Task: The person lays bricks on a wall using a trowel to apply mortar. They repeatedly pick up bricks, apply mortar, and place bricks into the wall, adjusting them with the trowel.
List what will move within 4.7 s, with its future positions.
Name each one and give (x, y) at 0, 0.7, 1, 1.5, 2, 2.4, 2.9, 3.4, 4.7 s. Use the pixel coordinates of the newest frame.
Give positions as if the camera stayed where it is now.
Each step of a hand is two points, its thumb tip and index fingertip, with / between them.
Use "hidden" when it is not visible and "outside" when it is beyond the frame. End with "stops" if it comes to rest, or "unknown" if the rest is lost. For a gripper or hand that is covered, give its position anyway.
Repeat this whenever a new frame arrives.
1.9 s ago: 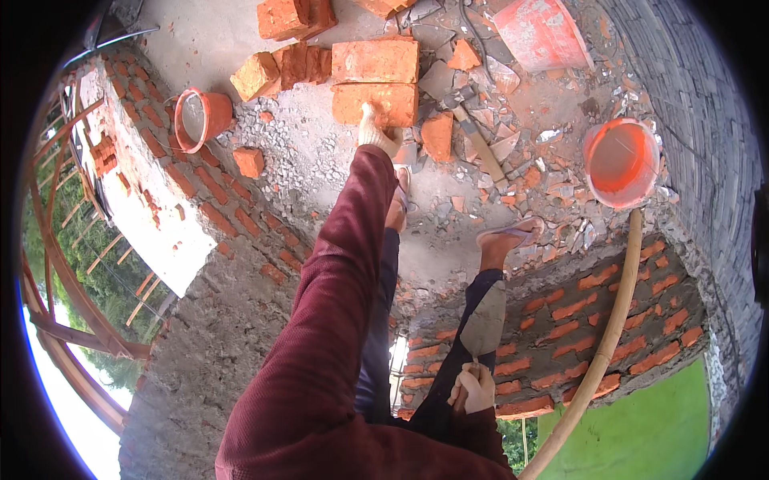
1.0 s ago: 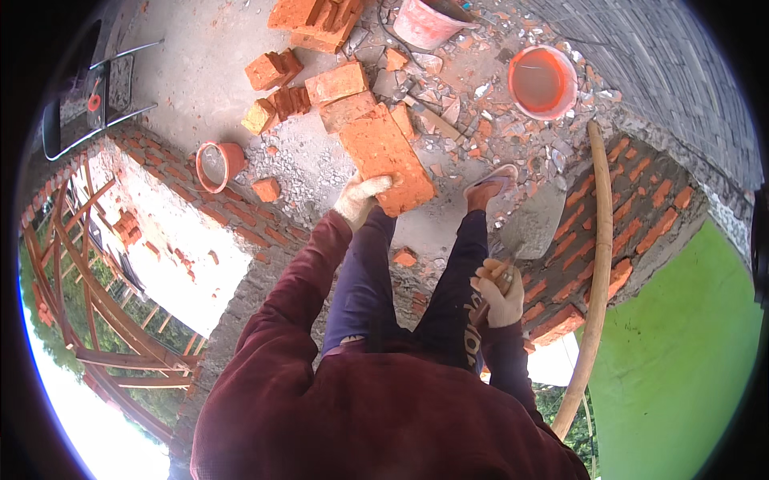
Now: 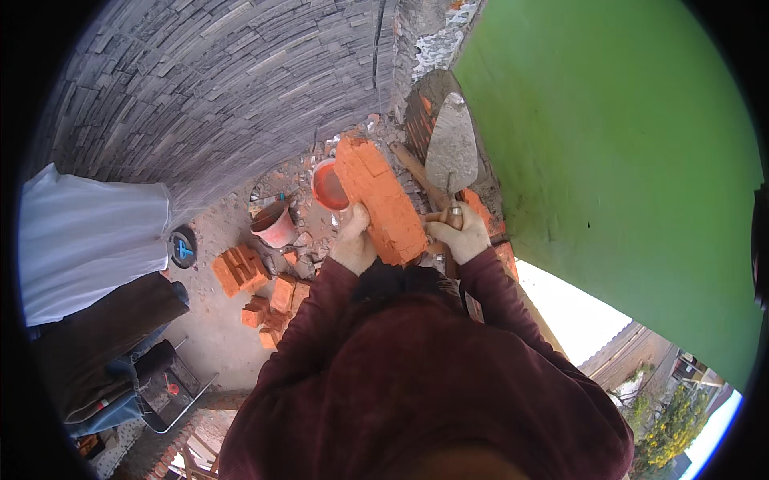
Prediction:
steel trowel with wooden handle: (452, 156) (509, 232) (502, 231) (492, 221) (488, 209) (483, 141) (464, 102) (534, 72) (526, 38)
red-orange clay brick: (380, 200) (447, 103) (447, 95) (446, 97) (446, 97) (448, 91) (444, 90) stops
left hand: (363, 205)/(376, 186) (442, 114)/(430, 110) (442, 105)/(430, 103) (439, 105)/(431, 104) (438, 104)/(430, 108) (444, 102)/(433, 101) (442, 100)/(424, 98) (439, 115)/(417, 109) (450, 117)/(421, 101)
right hand: (437, 227)/(441, 217) (474, 267)/(477, 270) (469, 271)/(474, 272) (466, 261)/(473, 265) (464, 254)/(471, 258) (483, 180)/(500, 163) (469, 140)/(480, 129) (480, 99)/(485, 98) (468, 52)/(470, 54)

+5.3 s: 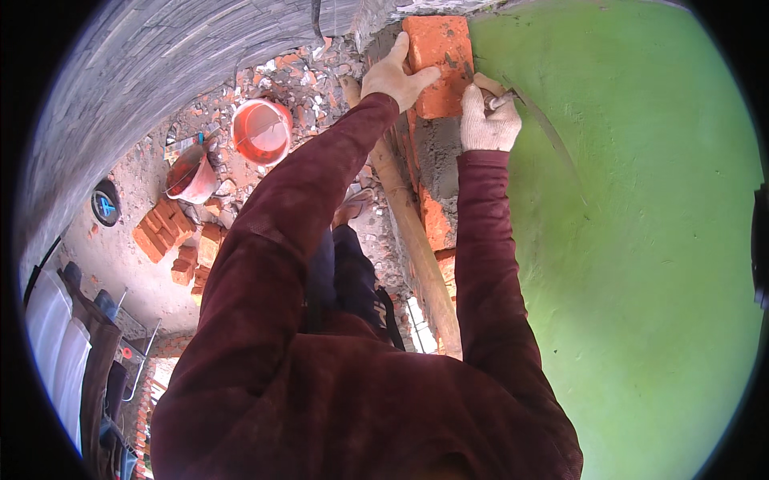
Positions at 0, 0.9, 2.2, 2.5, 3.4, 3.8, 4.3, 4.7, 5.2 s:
steel trowel with wooden handle: (541, 130) (547, 52) (513, 171) (551, 177) (357, 151) (381, 82) (395, 172) (389, 95) (341, 233)
left hand: (437, 76)/(397, 35) (436, 68)/(397, 31) (420, 77)/(440, 51) (431, 77)/(454, 56) (265, 115)/(280, 95) (221, 245)/(223, 236) (222, 251)/(224, 242) (213, 291)/(212, 280) (272, 336)/(260, 325)
right hand: (474, 84)/(482, 86) (467, 17)/(469, 20) (452, 184)/(458, 174) (492, 109)/(494, 104) (355, 203)/(349, 209) (366, 113)/(374, 117) (374, 194)/(391, 189) (378, 142)/(389, 141) (336, 256)/(343, 259)

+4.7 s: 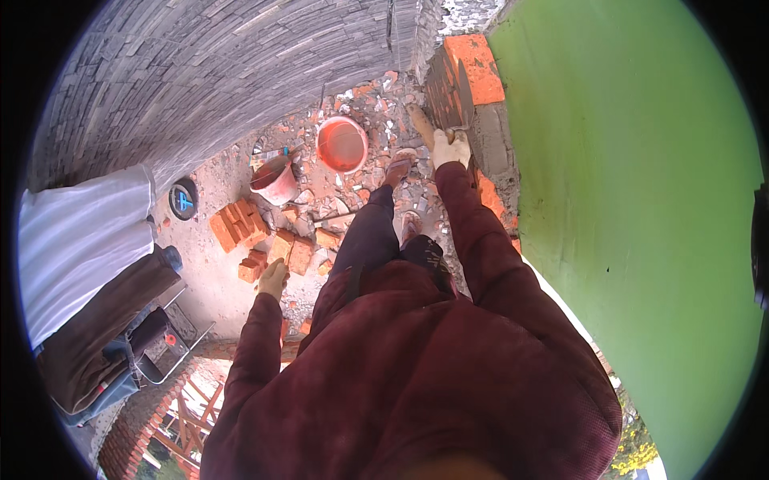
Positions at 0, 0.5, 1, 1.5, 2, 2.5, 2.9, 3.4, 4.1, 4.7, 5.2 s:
steel trowel with wooden handle: (445, 98) (410, 215) (366, 261) (382, 315) (352, 274) (362, 260) (537, 253) (558, 333) (544, 293) (440, 240) (346, 264)
pale orange clay brick: (300, 256) (300, 256) (300, 256) (300, 256) (300, 276) (305, 286) (435, 246) (492, 145) (487, 149) (348, 272) (283, 301)
left hand: (282, 263)/(282, 258) (329, 330)/(319, 320) (333, 355)/(325, 347) (295, 264)/(273, 246) (281, 280)/(290, 270) (279, 302)/(297, 265) (415, 256)/(426, 236) (487, 139)/(484, 135) (482, 146)/(477, 145) (331, 281)/(342, 265) (280, 305)/(283, 304)
right hand: (439, 134)/(448, 137) (404, 237)/(410, 243) (367, 274)/(373, 277) (384, 336)/(390, 340) (349, 313)/(352, 308) (332, 327)/(344, 318) (468, 323)/(480, 310) (496, 363)/(504, 364) (496, 338)/(503, 333) (436, 284)/(442, 289) (368, 295)/(373, 291)

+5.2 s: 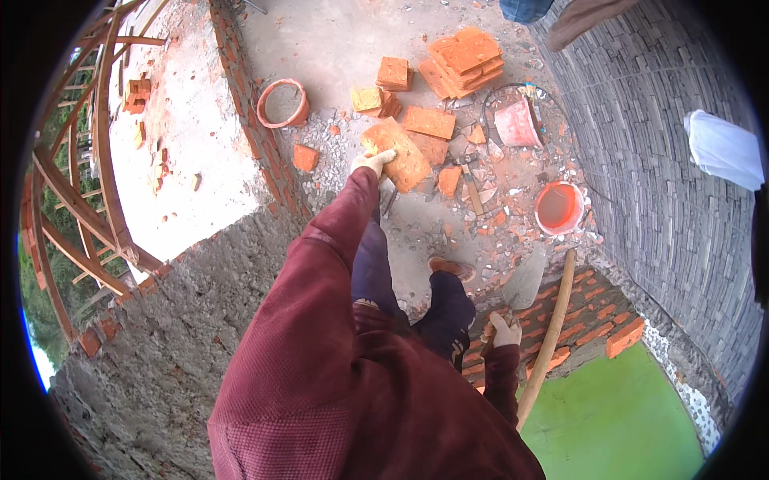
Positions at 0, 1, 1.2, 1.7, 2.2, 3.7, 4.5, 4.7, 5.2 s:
steel trowel with wooden handle: (520, 286) (500, 284) (513, 271) (488, 279) (490, 291) (479, 242) (542, 330) (565, 379) (559, 389)
orange bucket of mortar: (284, 104) (284, 104) (283, 105) (287, 123) (417, 193) (503, 245) stops
left hand: (393, 152)/(387, 151) (258, 107)/(235, 98) (281, 106)/(277, 111) (291, 128)/(284, 139) (414, 198)/(397, 212) (361, 255)/(363, 234) (393, 192)/(396, 173) (397, 180)/(390, 163) (420, 204)/(410, 201)
right hand: (494, 313)/(498, 316) (482, 311)/(486, 312) (493, 307)/(496, 309) (470, 302)/(473, 298) (468, 312)/(470, 310) (462, 254)/(464, 251) (506, 344)/(508, 346) (537, 386)/(537, 386) (545, 393)/(539, 395)

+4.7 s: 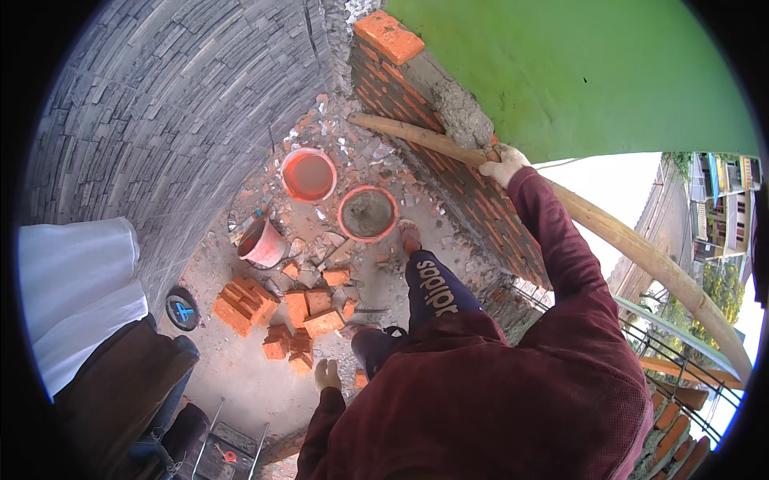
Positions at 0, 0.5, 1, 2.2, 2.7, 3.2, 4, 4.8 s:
steel trowel with wooden handle: (466, 122) (492, 105) (479, 119) (424, 202) (385, 222) (405, 207) (457, 98) (397, 196)
left hand: (335, 360)/(329, 360) (342, 346)/(347, 346) (335, 333)/(338, 331) (414, 322)/(388, 315) (402, 323)/(388, 317) (392, 317)/(380, 312) (396, 312)/(384, 309) (336, 312)/(333, 324)
right hand: (483, 170)/(488, 159) (502, 129)/(509, 132) (494, 133)/(505, 145) (448, 213)/(453, 205) (401, 232)/(401, 228) (427, 234)/(427, 228) (475, 111)/(482, 126) (422, 206)/(419, 196)

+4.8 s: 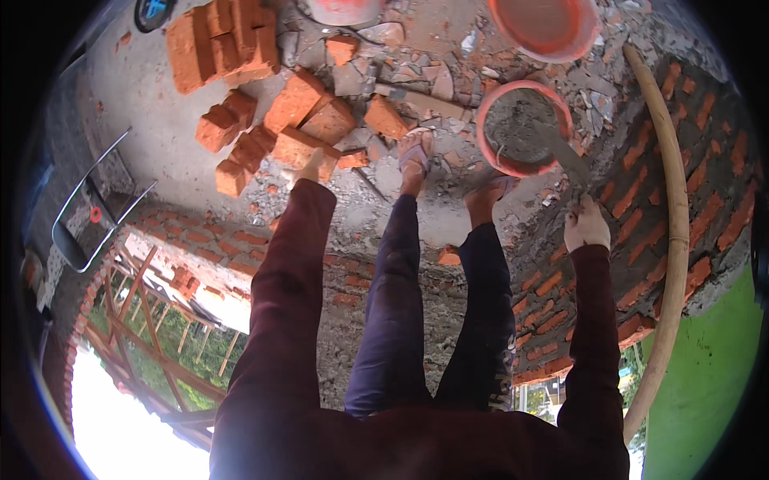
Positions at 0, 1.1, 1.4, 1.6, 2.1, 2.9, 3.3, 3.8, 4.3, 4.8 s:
steel trowel with wooden handle: (570, 166) (512, 158) (572, 276) (592, 351) (663, 315) (651, 292) (660, 298) (661, 288) (636, 297) (531, 382)
pale orange clay brick: (306, 152) (336, 239) (327, 257) (336, 326) (358, 420) (361, 473) outside outside outside outside
left hand: (331, 151)/(312, 156) (327, 258)/(323, 195) (303, 266)/(316, 193) (308, 320)/(326, 259) (330, 411)/(345, 376) (337, 479)/(353, 444) outside/(363, 456) outside/(359, 470) outside/(405, 468) (652, 479)/(649, 452)
right hand: (576, 220)/(585, 205) (509, 218)/(509, 203) (536, 333)/(542, 317) (548, 389)/(552, 381) (617, 341)/(623, 333) (621, 320)/(622, 313) (636, 321)/(631, 304) (645, 311)/(634, 296) (595, 334)/(589, 324) (510, 398)/(503, 391)

